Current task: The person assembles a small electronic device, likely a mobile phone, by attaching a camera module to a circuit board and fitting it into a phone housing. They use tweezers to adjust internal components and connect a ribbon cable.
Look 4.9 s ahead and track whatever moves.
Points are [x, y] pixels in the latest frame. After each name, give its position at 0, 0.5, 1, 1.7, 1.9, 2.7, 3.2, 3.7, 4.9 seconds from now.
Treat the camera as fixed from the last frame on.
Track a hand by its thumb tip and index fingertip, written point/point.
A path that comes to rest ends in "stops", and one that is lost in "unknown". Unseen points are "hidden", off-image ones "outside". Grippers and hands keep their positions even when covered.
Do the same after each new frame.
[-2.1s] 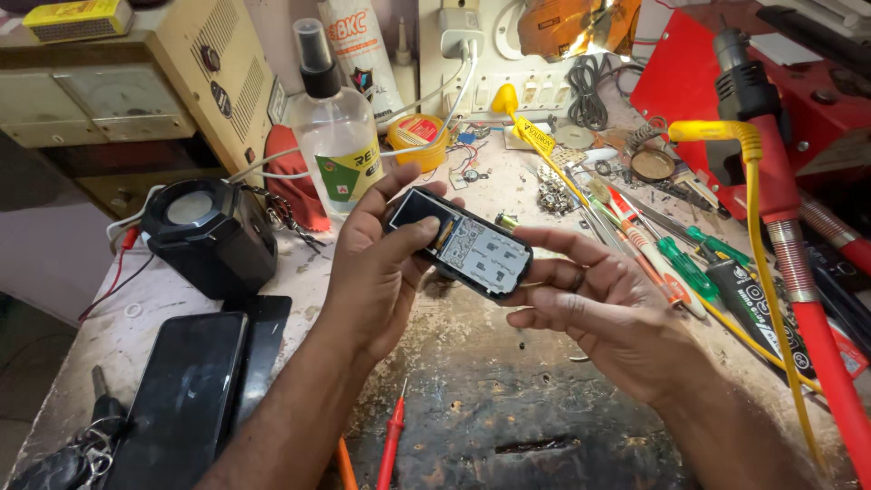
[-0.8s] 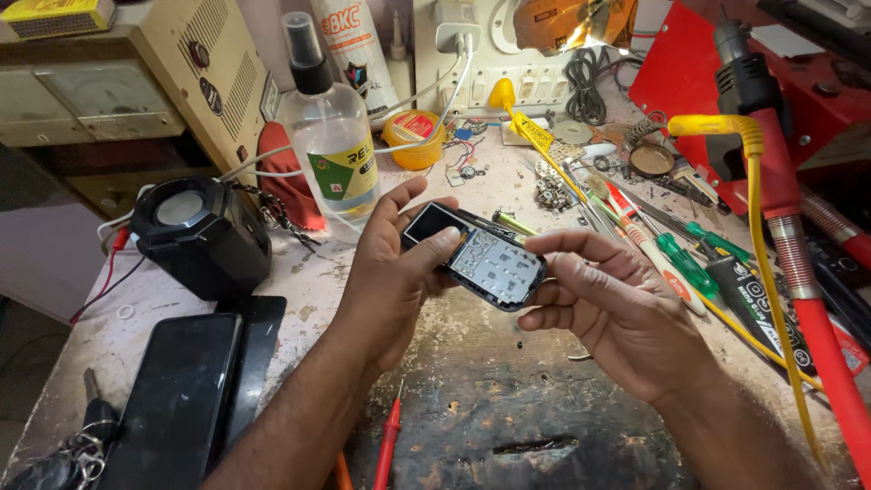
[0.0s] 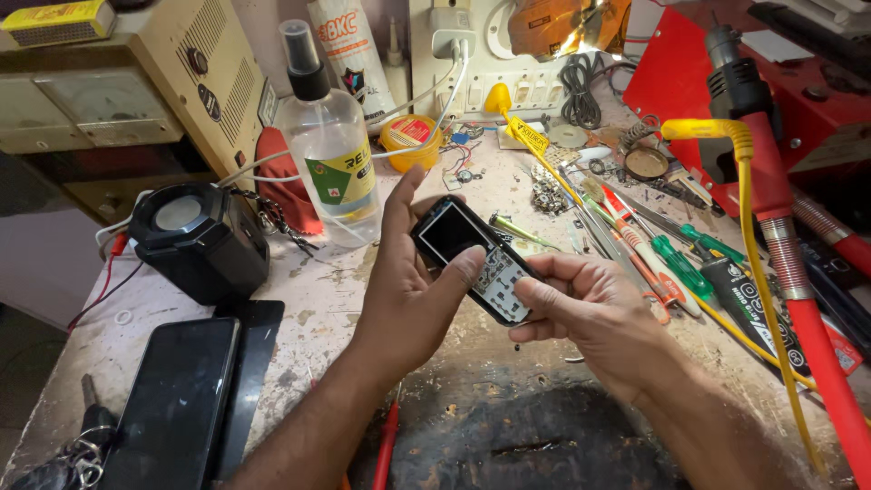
opened black keypad phone with circuit board: [476, 261] [496, 263] [496, 271] [504, 283] [506, 284] [514, 291] [507, 301] [490, 296] [492, 310]
left hand: [474, 256]/[418, 168] [496, 280]/[480, 215] [494, 281]/[496, 228] [500, 299]/[507, 241] [503, 302]/[512, 246] [503, 316]/[516, 250] [494, 316]/[522, 246] [496, 340]/[489, 255] [494, 348]/[510, 274]
right hand: [525, 283]/[510, 276] [522, 275]/[499, 282] [534, 269]/[545, 214] [530, 276]/[534, 225] [525, 279]/[521, 230] [571, 243]/[548, 228] [563, 259]/[543, 247] [540, 275]/[522, 264] [531, 301]/[519, 291]

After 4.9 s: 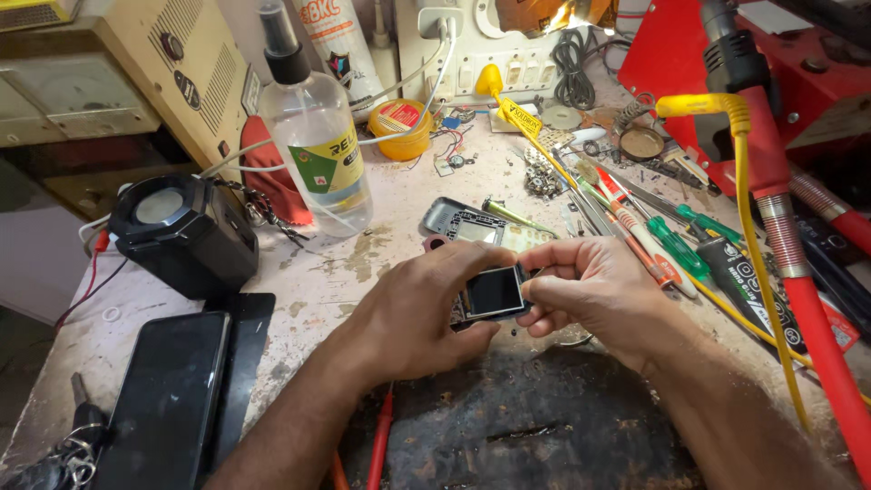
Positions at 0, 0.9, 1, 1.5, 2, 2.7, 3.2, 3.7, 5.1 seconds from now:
opened black keypad phone with circuit board: [487, 295] [482, 306] [481, 305] [478, 300] [478, 307] [484, 311] [489, 314] [500, 298] [463, 325]
left hand: [489, 333]/[505, 258] [505, 344]/[498, 272] [507, 342]/[502, 269] [497, 334]/[478, 266] [490, 307]/[478, 257] [484, 261]/[492, 240] [487, 261]/[495, 248] [474, 247]/[494, 229] [469, 256]/[491, 253]
right hand: [527, 285]/[515, 275] [519, 301]/[505, 285] [515, 304]/[504, 285] [517, 303]/[503, 279] [532, 265]/[511, 252] [512, 273]/[511, 241] [525, 262]/[505, 237] [512, 274]/[513, 237] [567, 247]/[562, 224]

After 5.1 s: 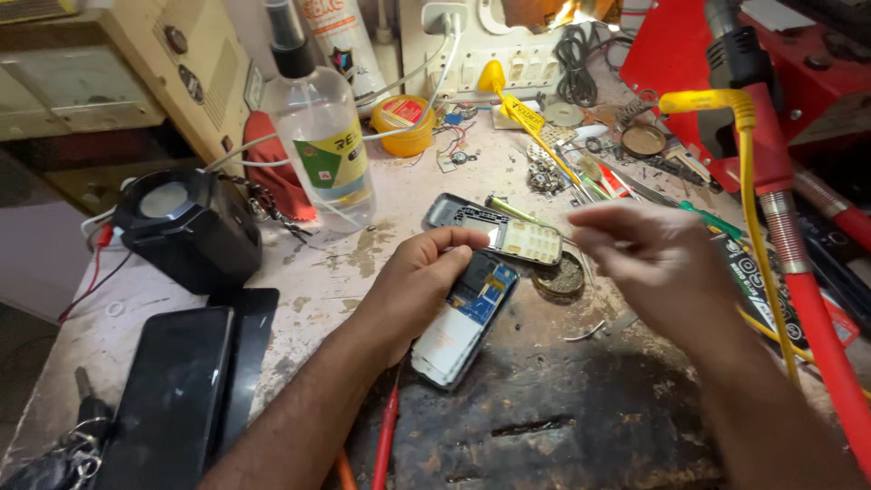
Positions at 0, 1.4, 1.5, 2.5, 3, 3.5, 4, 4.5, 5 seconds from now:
opened black keypad phone with circuit board: [464, 318] [486, 338] [487, 338] [482, 342] [482, 345] [483, 348] [493, 353] [498, 347] [500, 344]
metal tweezers: hidden [624, 322] [619, 340] [600, 404] [608, 403] [594, 410] [589, 413] [591, 418] [586, 424]
left hand: [470, 250]/[492, 248] [469, 369]/[513, 281] [469, 369]/[513, 282] [463, 372]/[510, 280] [463, 377]/[503, 329] [465, 377]/[504, 340] [470, 366]/[505, 328] [476, 359]/[496, 327] [479, 364]/[500, 325]
right hand: [569, 241]/[564, 218] [585, 339]/[581, 323] [571, 356]/[579, 341] [565, 399]/[566, 397] [555, 404]/[567, 394] [549, 408]/[560, 399] [538, 408]/[551, 401] [541, 403]/[555, 400] [535, 407]/[551, 417]

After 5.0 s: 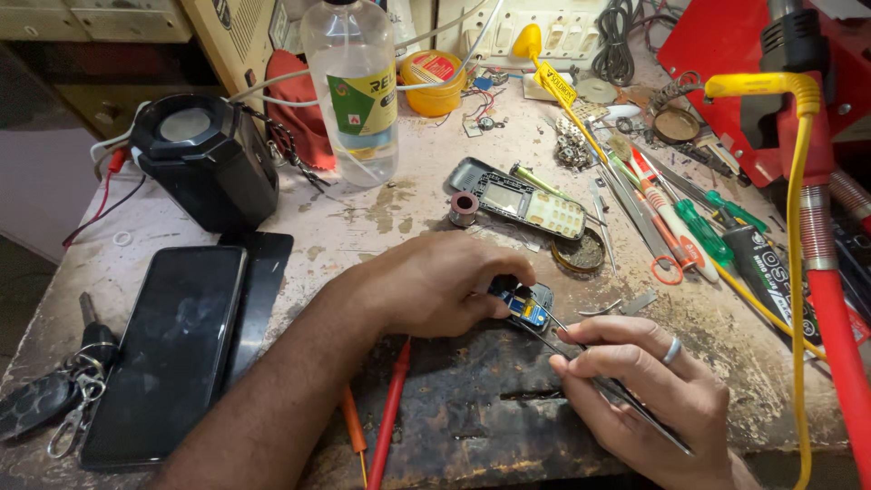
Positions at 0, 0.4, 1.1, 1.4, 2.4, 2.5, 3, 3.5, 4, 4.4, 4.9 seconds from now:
metal tweezers: [610, 385] [604, 387] [623, 392] [615, 398] [633, 392] [630, 390] [618, 385] [611, 384] [635, 389] [628, 369] [625, 366]
left hand: [498, 321]/[522, 285] [499, 316]/[524, 282] [502, 317]/[532, 276] [510, 321]/[530, 282] [506, 326]/[530, 279] [505, 329]/[529, 279] [506, 322]/[527, 287] [499, 303]/[526, 284] [507, 307]/[529, 290] [520, 311]/[528, 290] [517, 311]/[528, 287]
right hand: [557, 365]/[575, 375] [552, 372]/[567, 372] [572, 367]/[589, 373] [568, 367]/[574, 379] [577, 361]/[596, 360] [576, 365]/[596, 364] [568, 364]/[582, 363] [563, 367]/[578, 361] [578, 361]/[596, 361] [584, 354]/[601, 351] [583, 354]/[598, 349]

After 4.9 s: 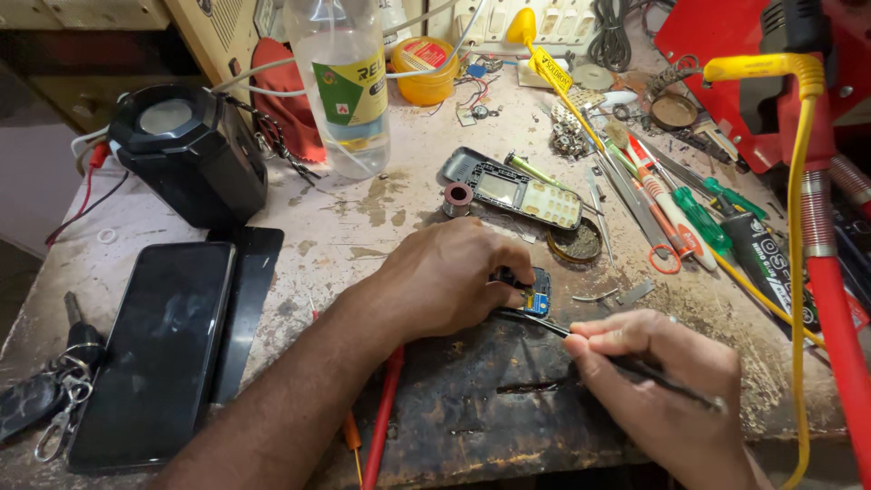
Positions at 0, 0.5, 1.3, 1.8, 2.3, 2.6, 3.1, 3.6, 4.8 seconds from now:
opened black keypad phone with circuit board: [524, 294] [509, 295] [523, 273] [530, 274] [517, 260] [517, 261] [526, 262] [537, 254] [540, 248]
metal tweezers: [623, 361] [702, 333] [655, 238] [631, 223] [606, 204] [611, 199] [704, 201] [693, 218] [665, 245]
left hand: [514, 306]/[524, 281] [512, 318]/[522, 264] [552, 239]/[551, 201] [551, 236]/[549, 204] [526, 209]/[538, 190] [523, 206]/[535, 194] [536, 215]/[542, 197] [531, 196]/[539, 182] [530, 194]/[545, 176]
right hand: [581, 348]/[596, 343] [678, 300]/[648, 297] [575, 256]/[560, 231] [563, 241]/[546, 226] [550, 224]/[539, 216] [545, 226]/[538, 218] [722, 153]/[629, 177] [608, 217]/[628, 181] [582, 220]/[596, 209]

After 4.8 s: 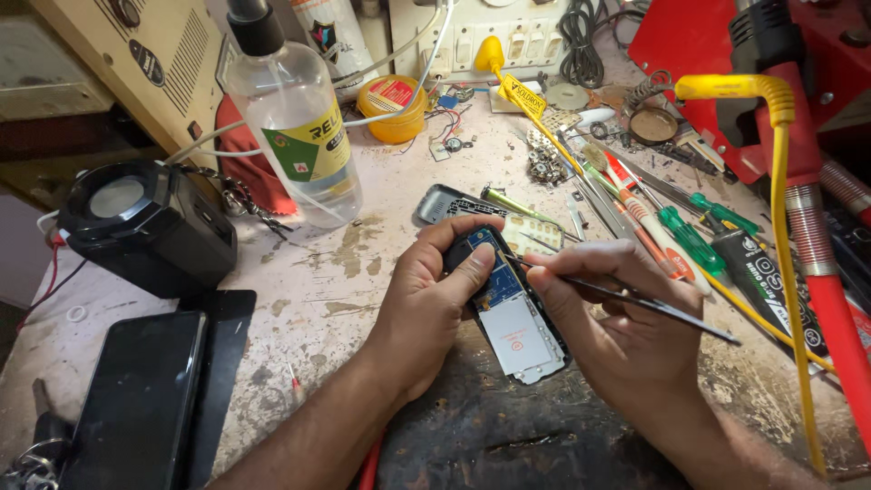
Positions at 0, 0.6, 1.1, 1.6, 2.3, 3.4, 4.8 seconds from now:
opened black keypad phone with circuit board: [506, 304] [499, 296] [510, 298] [508, 303] [503, 301] [502, 304] [504, 262]
metal tweezers: [629, 299] [585, 355] [649, 294] [613, 349] [646, 303] [594, 307] [579, 308]
left hand: [491, 249]/[505, 228] [498, 253]/[503, 232] [496, 253]/[507, 227] [502, 254]/[512, 228] [495, 254]/[504, 229] [477, 251]/[498, 228] [495, 281]/[506, 217]
right hand: [542, 276]/[556, 264] [529, 304]/[528, 286] [554, 280]/[571, 264] [540, 294]/[546, 280] [568, 284]/[582, 267] [533, 288]/[529, 266] [517, 302]/[531, 255]

